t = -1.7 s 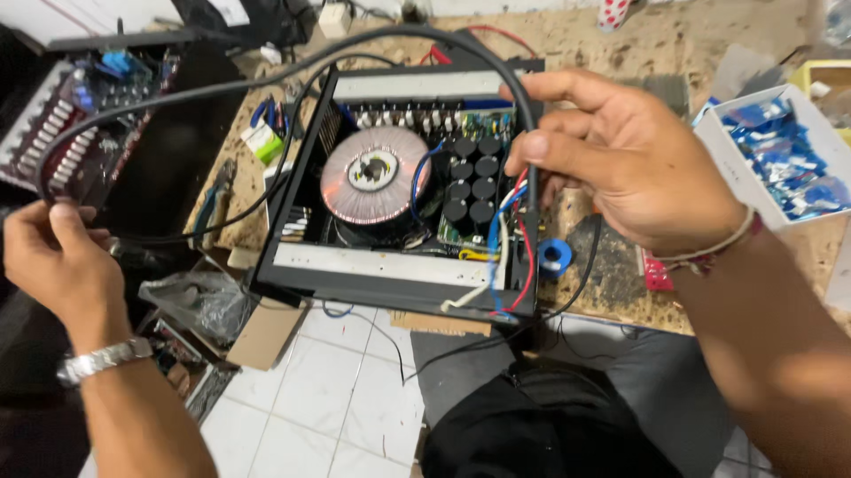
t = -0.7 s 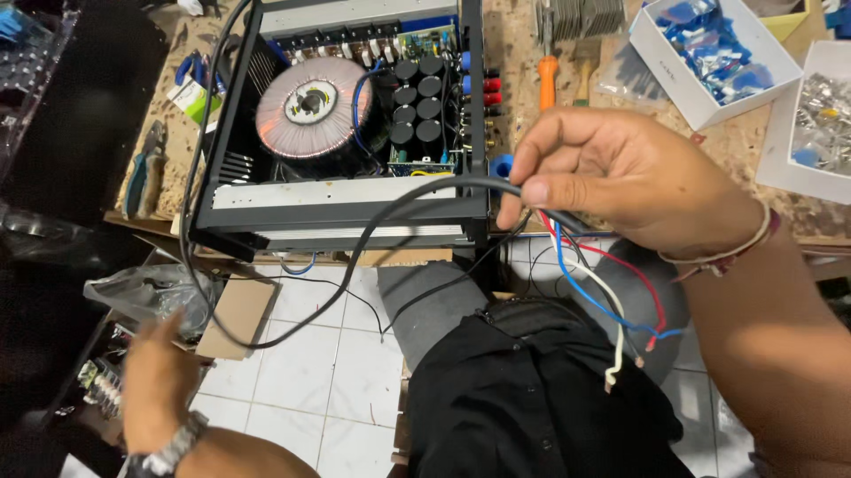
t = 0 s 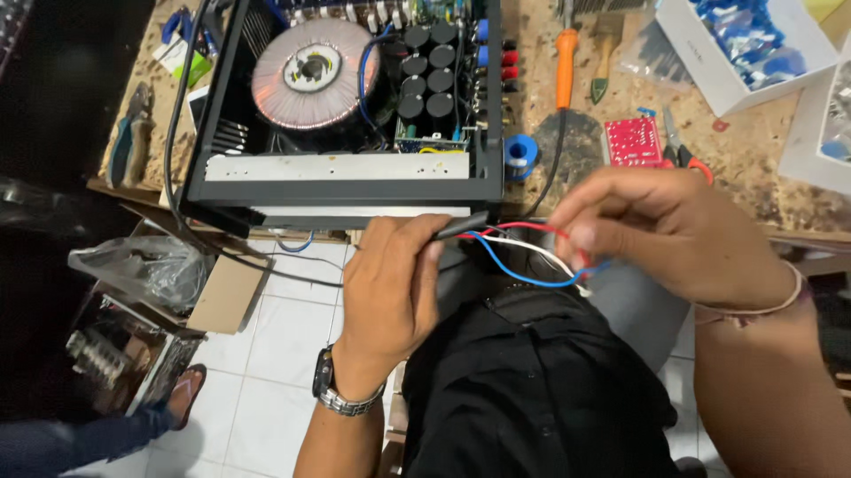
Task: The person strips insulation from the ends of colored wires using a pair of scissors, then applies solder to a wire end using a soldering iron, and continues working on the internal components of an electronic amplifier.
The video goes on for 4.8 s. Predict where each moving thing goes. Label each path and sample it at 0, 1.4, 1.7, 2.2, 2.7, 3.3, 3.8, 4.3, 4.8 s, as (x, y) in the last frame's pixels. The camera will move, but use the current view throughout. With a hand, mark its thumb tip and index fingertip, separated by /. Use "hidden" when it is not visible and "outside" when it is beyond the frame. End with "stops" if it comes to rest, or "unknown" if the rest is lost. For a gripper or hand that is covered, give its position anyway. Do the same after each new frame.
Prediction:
black cable with red, blue and white wires: (445, 231) (469, 238) (524, 239) (505, 259) (472, 269) (531, 285) (530, 259) (504, 230) (517, 241)
scissors with orange and black handles: (683, 154) (683, 154) (683, 154) (683, 154) (683, 154) (683, 154) (680, 158) (715, 177) (625, 205)
left hand: (434, 246)/(445, 222) (449, 228)/(464, 237) (519, 261)/(504, 230) (511, 258)/(522, 254) (460, 249)/(480, 279) (520, 290)/(538, 287) (540, 275)/(540, 260) (520, 233)/(528, 227) (518, 237)/(533, 230)
right hand: (575, 234)/(552, 228) (628, 260)/(618, 275) (636, 253)/(647, 253) (519, 286)/(516, 259) (491, 318)/(506, 293) (566, 304)/(574, 288) (667, 179)/(688, 173) (701, 214)/(691, 202) (544, 227)/(582, 200)

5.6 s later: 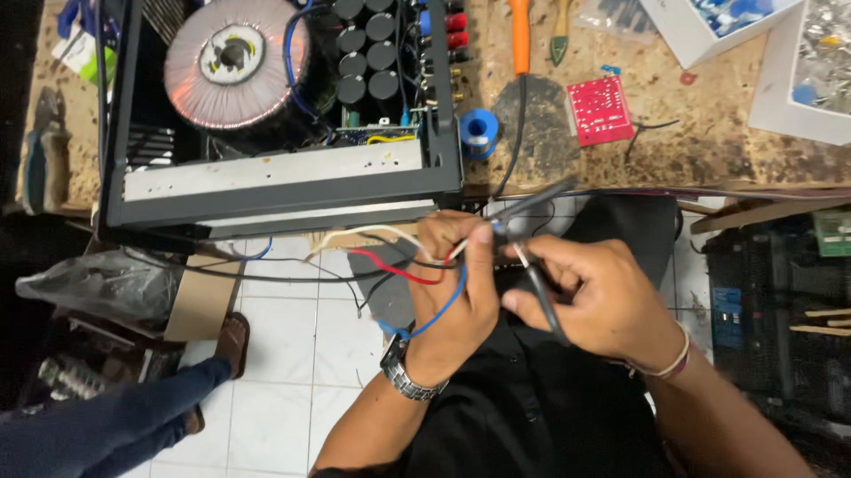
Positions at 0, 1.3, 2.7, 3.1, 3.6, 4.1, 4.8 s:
black cable with red, blue and white wires: (479, 239) (488, 253) (503, 265) (537, 250) (549, 267) (487, 250) (488, 230)
scissors with orange and black handles: (535, 279) (546, 279) (533, 285) (602, 177) (563, 174) (609, 275) (577, 229)
left hand: (479, 234)/(480, 235) (490, 247)/(492, 265) (507, 288)/(519, 237) (530, 265)/(533, 245) (544, 290)/(584, 260) (496, 255)/(487, 231) (505, 228)/(505, 213)
right hand: (512, 303)/(506, 257) (519, 318)/(521, 295) (503, 271)/(500, 218) (531, 192)/(557, 192) (510, 224)/(518, 203) (522, 253)/(564, 217) (507, 235)/(527, 222)

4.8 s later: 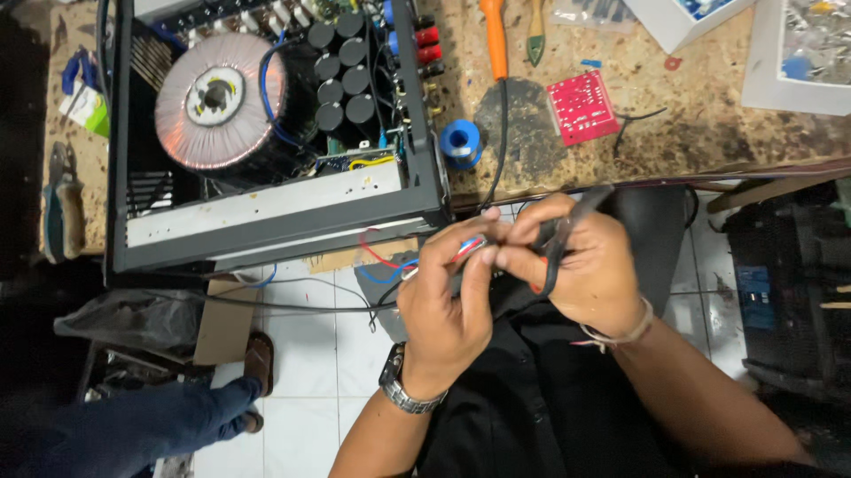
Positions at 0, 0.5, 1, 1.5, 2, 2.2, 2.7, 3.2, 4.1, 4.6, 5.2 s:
black cable with red, blue and white wires: (468, 248) (465, 269) (474, 264) (476, 234) (480, 263) (495, 265) (485, 254) (483, 269) (485, 287) (489, 302) (484, 299)
scissors with orange and black handles: (562, 236) (523, 288) (539, 285) (538, 288) (578, 223) (572, 171) (555, 181) (530, 309) (542, 305) (538, 317) (532, 328)
left hand: (485, 245)/(483, 230) (467, 267)/(475, 247) (479, 268)/(486, 255) (464, 260)/(416, 244) (456, 272)/(484, 265) (471, 272)/(497, 269) (480, 270)/(484, 234) (480, 270)/(484, 285) (474, 290)/(486, 308) (478, 305)/(488, 320) (479, 296)/(461, 288)
right hand: (495, 247)/(514, 232) (502, 317)/(506, 269) (515, 327)/(561, 306) (515, 346)/(511, 314) (525, 272)/(521, 216) (498, 231)/(508, 196) (500, 205)/(500, 163) (500, 347)/(513, 322) (512, 343)/(530, 331) (521, 368)/(537, 328) (512, 393)/(511, 331)

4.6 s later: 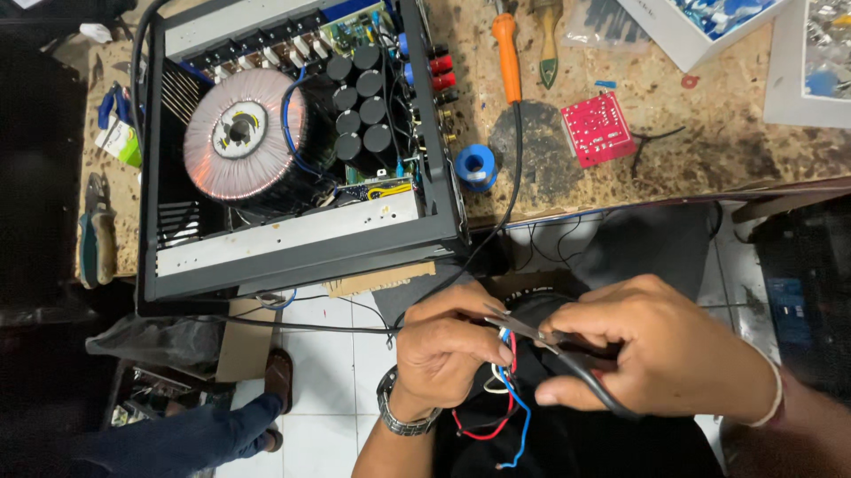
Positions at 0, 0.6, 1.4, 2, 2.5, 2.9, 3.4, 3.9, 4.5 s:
black cable with red, blue and white wires: (505, 337) (500, 333) (491, 298) (502, 292) (483, 277) (539, 319) (501, 296) (505, 287) (511, 283)
scissors with orange and black handles: (556, 348) (551, 358) (546, 331) (561, 317) (589, 303) (560, 261) (593, 257) (569, 291) (600, 276)
left hand: (494, 341)/(505, 356) (495, 331)/(476, 322) (468, 301)/(463, 295) (497, 306)/(515, 309) (474, 282)/(488, 318) (528, 342)/(537, 354) (500, 323)/(523, 319) (510, 313)/(538, 314) (520, 303)/(531, 297)
right hand: (539, 400)/(555, 358) (531, 428)/(529, 362) (535, 406)/(537, 366) (558, 387)/(551, 349) (555, 336)/(540, 257) (545, 311)/(549, 312) (548, 297)/(551, 252) (586, 272)/(573, 242) (576, 292)/(616, 274)

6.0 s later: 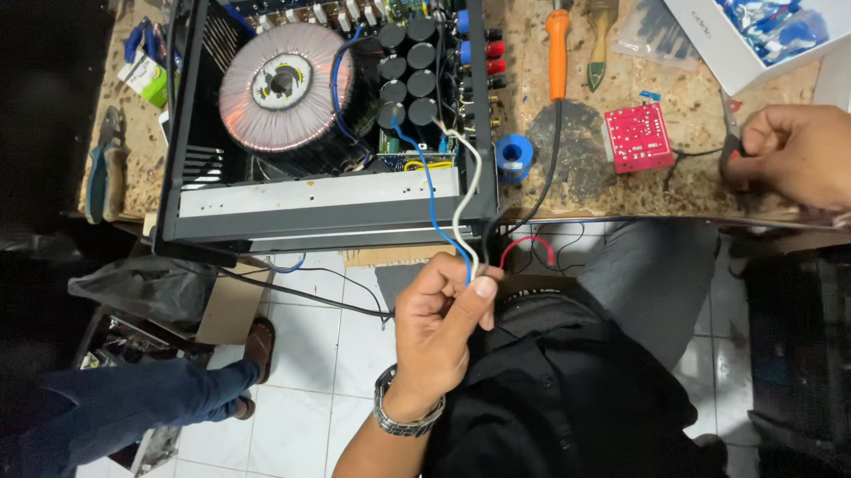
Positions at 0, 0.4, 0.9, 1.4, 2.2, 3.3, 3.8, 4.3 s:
black cable with red, blue and white wires: (475, 272) (482, 276) (483, 285) (495, 277) (487, 287) (523, 295) (499, 291) (504, 288)
left hand: (484, 282)/(476, 300) (486, 276)/(475, 276) (485, 288)/(485, 300) (504, 275)/(499, 286) (502, 294)/(500, 282) (530, 304)/(534, 289) (510, 295)/(515, 288) (511, 290)/(514, 297)
right hand: (720, 172)/(750, 162) (540, 286)/(533, 306) (538, 295)/(543, 278) (565, 299)/(549, 266) (605, 274)/(611, 308) (695, 200)/(692, 253) (639, 189)/(639, 230) (598, 254)/(593, 225)

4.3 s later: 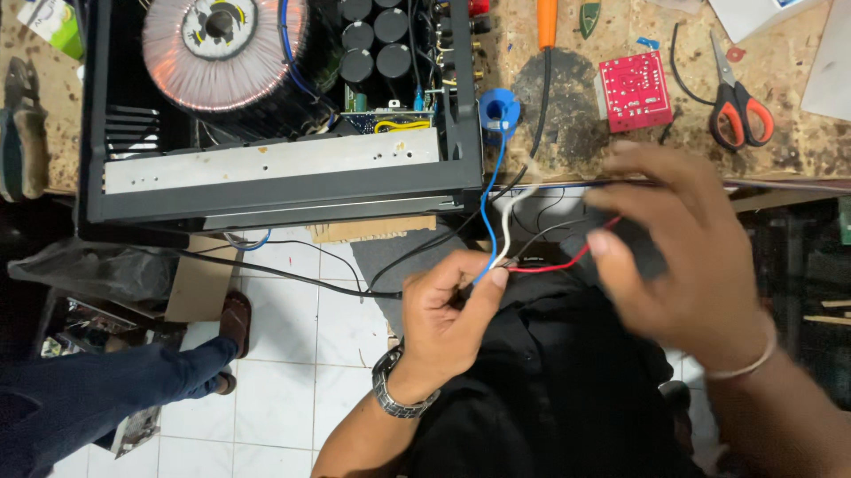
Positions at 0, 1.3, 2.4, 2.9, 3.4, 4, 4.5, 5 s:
black cable with red, blue and white wires: (492, 268) (506, 270) (628, 264) (574, 245) (555, 257) (523, 270) (515, 271) (560, 295)
left hand: (500, 271)/(503, 278) (511, 273)/(509, 266) (634, 271)/(617, 265) (586, 237)/(546, 268) (564, 235)/(530, 270) (534, 245)/(502, 275) (515, 246)/(486, 274) (554, 400)/(541, 360)
right hand: (599, 230)/(594, 196) (688, 224)/(744, 190) (835, 169)/outside (601, 269)/(602, 253) (598, 258)/(638, 270) (653, 274)/(665, 290) (668, 246)/(666, 257) (645, 274)/(646, 280)

